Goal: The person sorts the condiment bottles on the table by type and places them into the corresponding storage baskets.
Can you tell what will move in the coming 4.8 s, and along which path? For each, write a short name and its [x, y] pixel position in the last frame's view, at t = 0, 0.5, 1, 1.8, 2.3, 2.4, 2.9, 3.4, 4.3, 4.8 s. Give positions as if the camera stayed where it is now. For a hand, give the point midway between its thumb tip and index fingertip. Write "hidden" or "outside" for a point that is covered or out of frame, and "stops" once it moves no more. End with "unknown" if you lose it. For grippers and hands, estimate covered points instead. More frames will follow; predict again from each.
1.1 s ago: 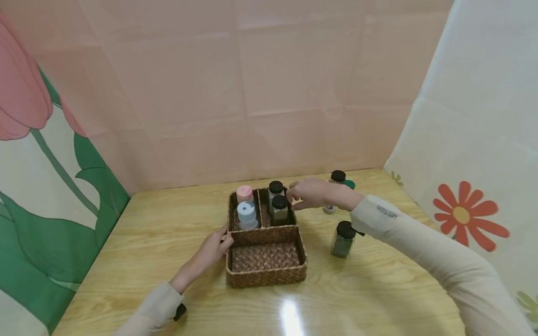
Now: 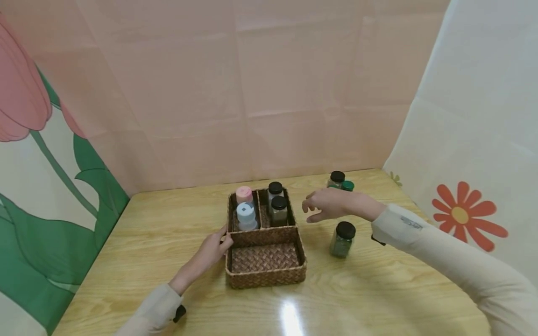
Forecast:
black-lidded jar of green herbs: [342, 241] [342, 241] [342, 241] [342, 241] [341, 241] [341, 241] [342, 241] [338, 233] [328, 225] [324, 215]
right hand: [320, 219] [324, 222] [329, 225] [337, 227] [349, 239] [350, 239] [351, 240] [348, 230] [338, 222] [333, 211]

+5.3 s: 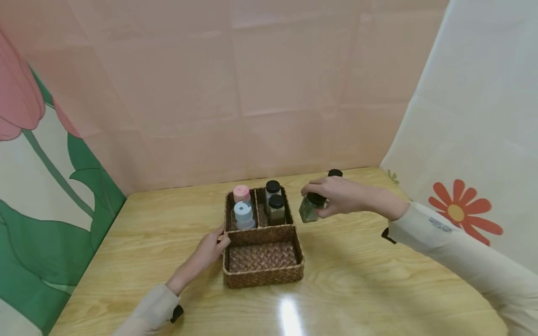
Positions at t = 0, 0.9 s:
black-lidded jar of green herbs: [311, 208] [292, 207]
right hand: [321, 204] [302, 202]

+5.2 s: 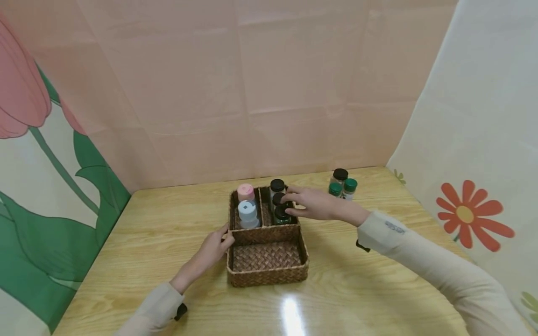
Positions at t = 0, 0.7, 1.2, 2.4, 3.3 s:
right hand: [297, 209] [310, 204] [319, 200] [343, 192] [345, 193]

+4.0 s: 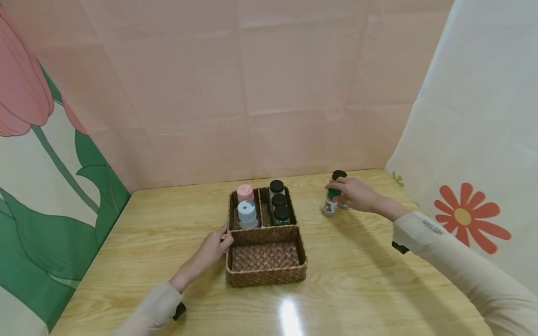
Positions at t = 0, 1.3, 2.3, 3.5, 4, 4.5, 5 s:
green-capped shaker with white label: [331, 202] [322, 202] [318, 206] [290, 219] [274, 225] [263, 237] [255, 246]
right hand: [342, 194] [332, 192] [328, 194] [300, 207] [287, 213] [272, 225] [263, 242]

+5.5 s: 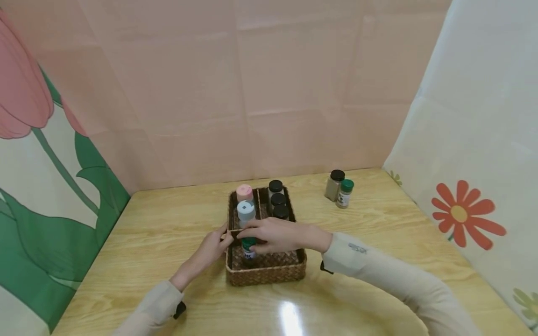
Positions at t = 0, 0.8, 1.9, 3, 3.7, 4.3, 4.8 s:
right hand: [257, 245] [251, 247] [255, 240] [273, 239] [287, 226] [302, 203] [325, 181]

